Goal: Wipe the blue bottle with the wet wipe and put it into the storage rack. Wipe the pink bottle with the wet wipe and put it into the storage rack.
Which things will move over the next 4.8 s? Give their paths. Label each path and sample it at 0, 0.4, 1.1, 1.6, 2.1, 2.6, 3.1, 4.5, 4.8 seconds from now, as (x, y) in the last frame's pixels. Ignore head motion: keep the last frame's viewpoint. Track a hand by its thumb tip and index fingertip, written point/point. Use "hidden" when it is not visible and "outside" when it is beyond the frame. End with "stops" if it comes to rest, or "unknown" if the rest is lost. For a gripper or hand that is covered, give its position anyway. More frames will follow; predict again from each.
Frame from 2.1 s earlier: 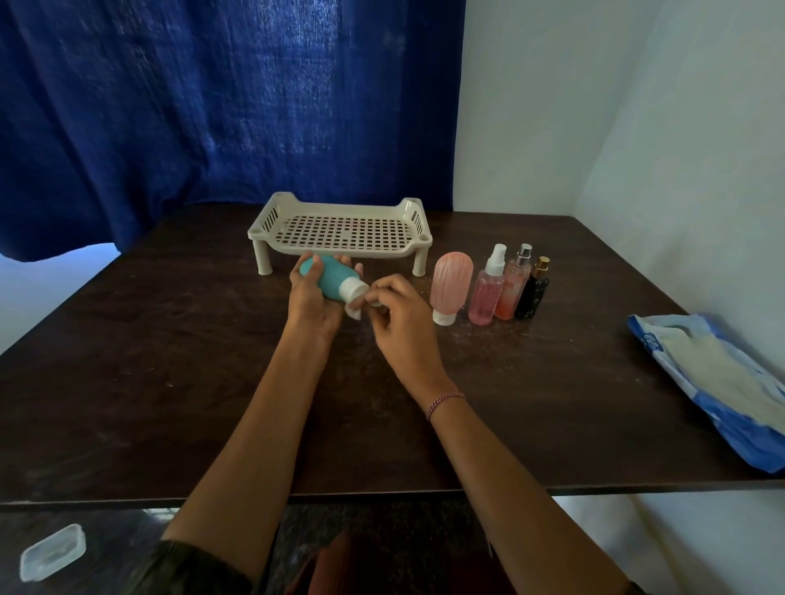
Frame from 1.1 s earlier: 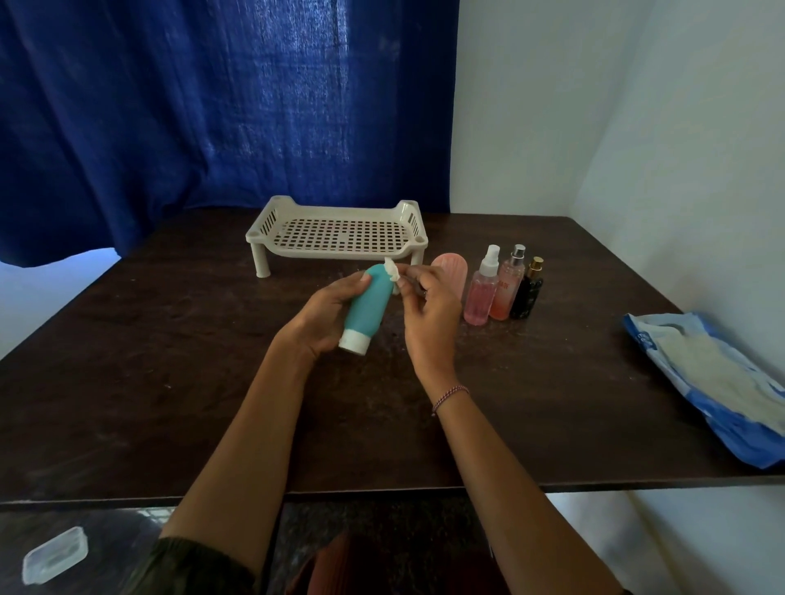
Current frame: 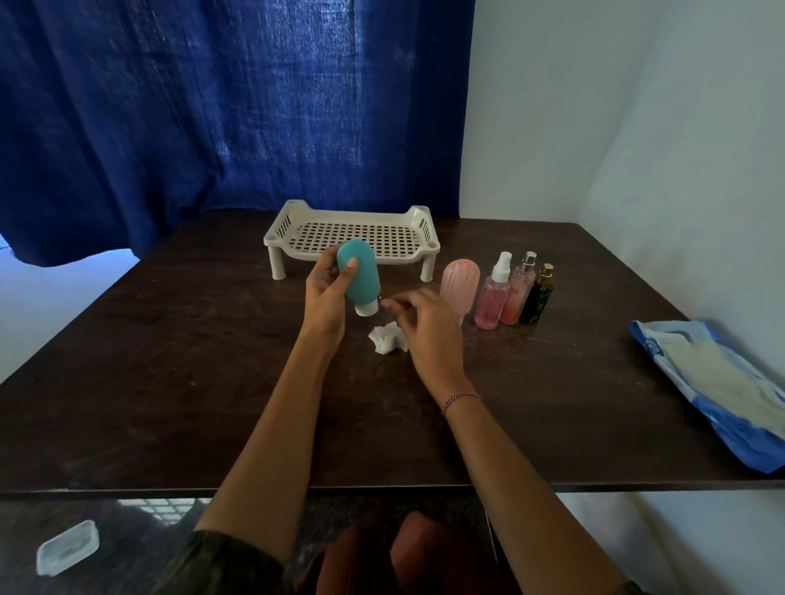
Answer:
blue squeeze bottle: (361, 276) (356, 276) (306, 207) (290, 216) stops
pink squeeze bottle: (460, 288) (460, 288) (460, 288) (460, 288) (460, 288) (460, 288) (460, 288) (418, 288) (420, 287)
left hand: (355, 261)/(354, 248) (350, 259)/(337, 244) (276, 197)/(287, 198) (261, 203)/(275, 209) (257, 207)/(271, 213) (266, 203)/(273, 203) (382, 198)/(386, 201) (404, 268)/(405, 253) (404, 274)/(407, 250)
right hand: (385, 301)/(391, 298) (356, 287)/(369, 270) (305, 219)/(319, 209) (293, 228)/(304, 216) (297, 230)/(307, 212) (335, 201)/(348, 195) (410, 179)/(408, 181) (436, 276)/(432, 246) (426, 286)/(433, 250)

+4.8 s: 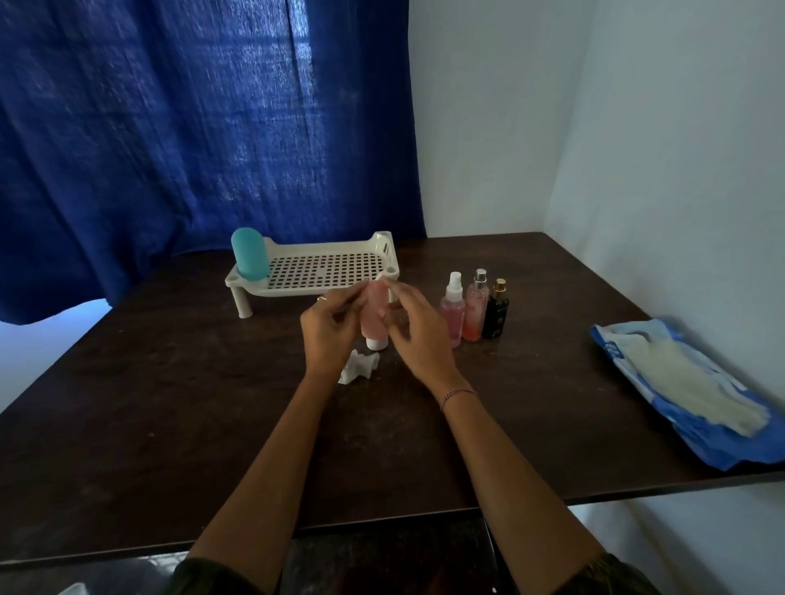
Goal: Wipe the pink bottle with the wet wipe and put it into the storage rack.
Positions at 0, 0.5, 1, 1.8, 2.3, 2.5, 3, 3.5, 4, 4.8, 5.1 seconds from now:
pink squeeze bottle: (375, 314) (372, 309) (374, 313) (374, 325) stops
crumpled white wet wipe: (358, 366) (348, 369) (377, 330) (389, 288) (386, 283) (373, 287) (371, 290) (391, 291) (381, 290) (382, 319) (384, 319)
left hand: (359, 303)/(360, 280) (359, 299)/(359, 279) (361, 300)/(360, 278) (369, 308)/(376, 286) (372, 310)/(381, 293) (370, 314)/(383, 304) (370, 315)/(380, 291) (374, 317)/(369, 268) (364, 296)/(377, 280) (373, 301)/(381, 282) (374, 302)/(380, 281)
right hand: (382, 313)/(386, 277) (345, 368)/(351, 354) (364, 321)/(371, 319) (394, 298)/(390, 279) (388, 299)/(390, 274) (382, 305)/(375, 286) (382, 306)/(375, 290) (393, 303)/(393, 286) (382, 303)/(383, 286) (372, 331)/(375, 315) (373, 330)/(375, 318)

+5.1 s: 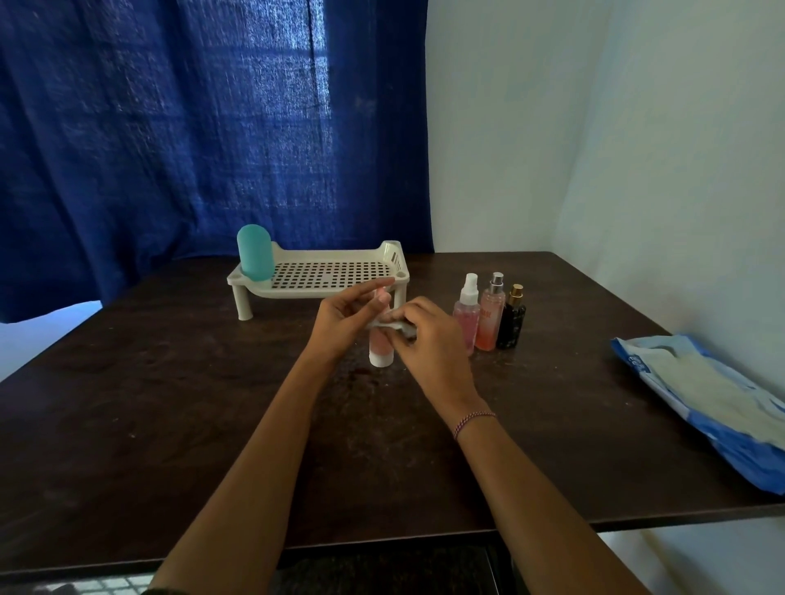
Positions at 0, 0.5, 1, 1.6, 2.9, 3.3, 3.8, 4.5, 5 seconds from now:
pink squeeze bottle: (381, 330) (381, 330) (379, 326) (375, 320) (370, 323) stops
crumpled white wet wipe: (392, 325) (391, 329) (385, 337) (380, 351) (382, 339) (378, 330) (376, 327) (376, 333) (373, 335)
left hand: (385, 300)/(392, 280) (389, 297)/(392, 279) (385, 292)/(386, 277) (383, 295)/(375, 266) (364, 293)/(369, 267) (364, 297)/(372, 271) (359, 296)/(367, 272) stops
right hand: (383, 330)/(386, 317) (381, 337)/(387, 324) (381, 343)/(381, 330) (380, 348)/(377, 338) (385, 342)/(381, 326) (383, 337)/(389, 328) (381, 339)/(376, 331) (379, 337)/(383, 316) (384, 340)/(377, 331)

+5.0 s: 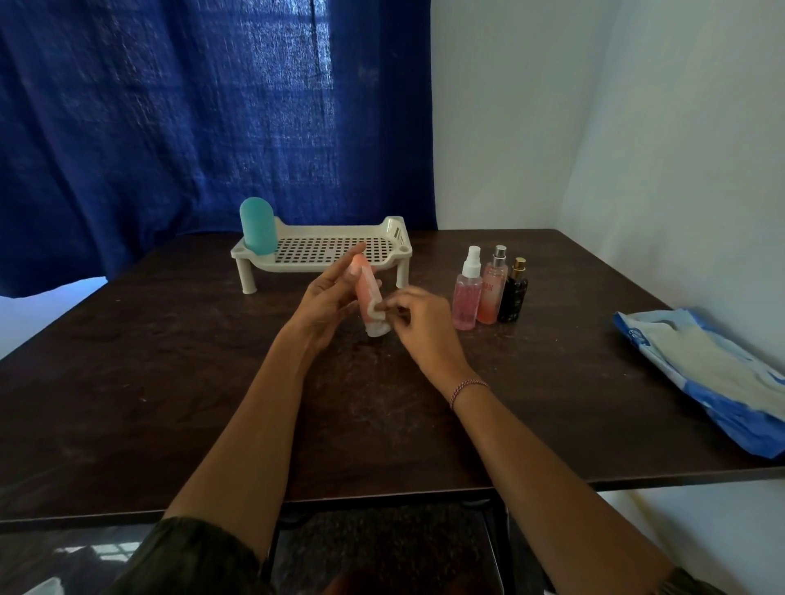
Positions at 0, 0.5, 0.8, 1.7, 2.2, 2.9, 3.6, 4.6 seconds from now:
pink squeeze bottle: (368, 294) (370, 297) (373, 298) (375, 303) (374, 303) (378, 306) (378, 308) (370, 301)
crumpled white wet wipe: (375, 307) (376, 308) (373, 308) (379, 302) (380, 301) (387, 291) (378, 283) (381, 318)
left hand: (362, 269)/(366, 244) (361, 273)/(369, 245) (364, 275)/(374, 249) (366, 279)/(377, 252) (365, 281)/(375, 251) (374, 285)/(388, 256) (380, 280)/(393, 257) (358, 269)/(377, 255)
right hand: (386, 312)/(380, 303) (385, 311)/(381, 299) (380, 312)/(380, 297) (389, 307)/(385, 290) (386, 306)/(387, 291) (391, 290)/(397, 276) (385, 284)/(389, 271) (389, 315)/(389, 306)

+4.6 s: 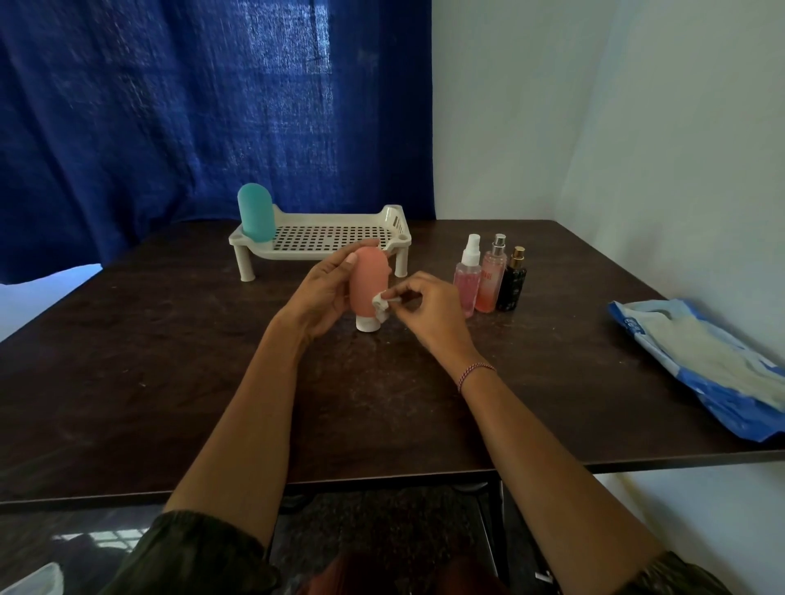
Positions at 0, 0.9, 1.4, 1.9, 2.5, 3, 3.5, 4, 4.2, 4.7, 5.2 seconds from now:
pink squeeze bottle: (369, 288) (363, 285) (363, 281) (368, 275) (367, 265) (365, 263) (375, 269) (369, 266) (371, 267) (372, 270) (385, 280)
crumpled white wet wipe: (380, 305) (373, 305) (372, 301) (383, 286) (375, 281) (381, 269) (387, 275) (381, 281) (375, 277) (383, 269) (393, 272)
left hand: (358, 256)/(377, 242) (349, 251)/(358, 244) (382, 267)/(351, 258) (374, 265)/(358, 259) (359, 255)/(365, 248) (357, 256)/(369, 245) (365, 262)/(377, 246) (361, 260)/(372, 242) (362, 259)/(375, 248) (367, 268)/(378, 254) (379, 282)/(392, 260)
right hand: (388, 302)/(388, 294) (379, 304)/(377, 296) (377, 297)/(376, 285) (388, 287)/(390, 276) (391, 285)/(382, 271) (381, 280)/(382, 268) (389, 275)/(392, 255) (383, 281)/(389, 262) (382, 280)/(380, 267) (383, 281)/(386, 269) (400, 275)/(399, 261)

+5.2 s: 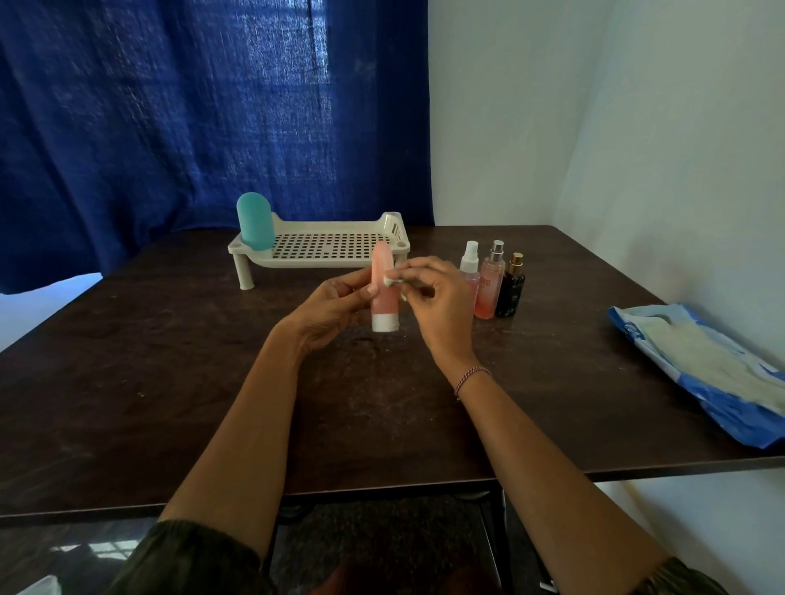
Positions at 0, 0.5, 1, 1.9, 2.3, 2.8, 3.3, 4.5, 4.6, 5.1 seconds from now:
pink squeeze bottle: (384, 287) (383, 289) (383, 297) (383, 297) (372, 286) (376, 293) (368, 278) (360, 262) (360, 262) (353, 261)
crumpled white wet wipe: (391, 280) (387, 278) (383, 276) (409, 265) (386, 278) (392, 275) (375, 290) (392, 273) (394, 269) (391, 261)
left hand: (378, 290)/(390, 267) (380, 291)/(392, 270) (383, 294)/(392, 275) (379, 292)/(398, 270) (362, 273)/(379, 266) (366, 276)/(383, 273) (356, 269)/(377, 268) (354, 260)/(362, 252) (355, 258)/(356, 245) (356, 258)/(318, 240)
right hand: (399, 282)/(398, 268) (395, 283)/(392, 268) (388, 286)/(386, 271) (415, 267)/(417, 249) (386, 290)/(386, 275) (395, 282)/(397, 265) (381, 290)/(381, 274) (395, 280)/(399, 260) (397, 278)/(402, 257) (393, 283)/(390, 262)

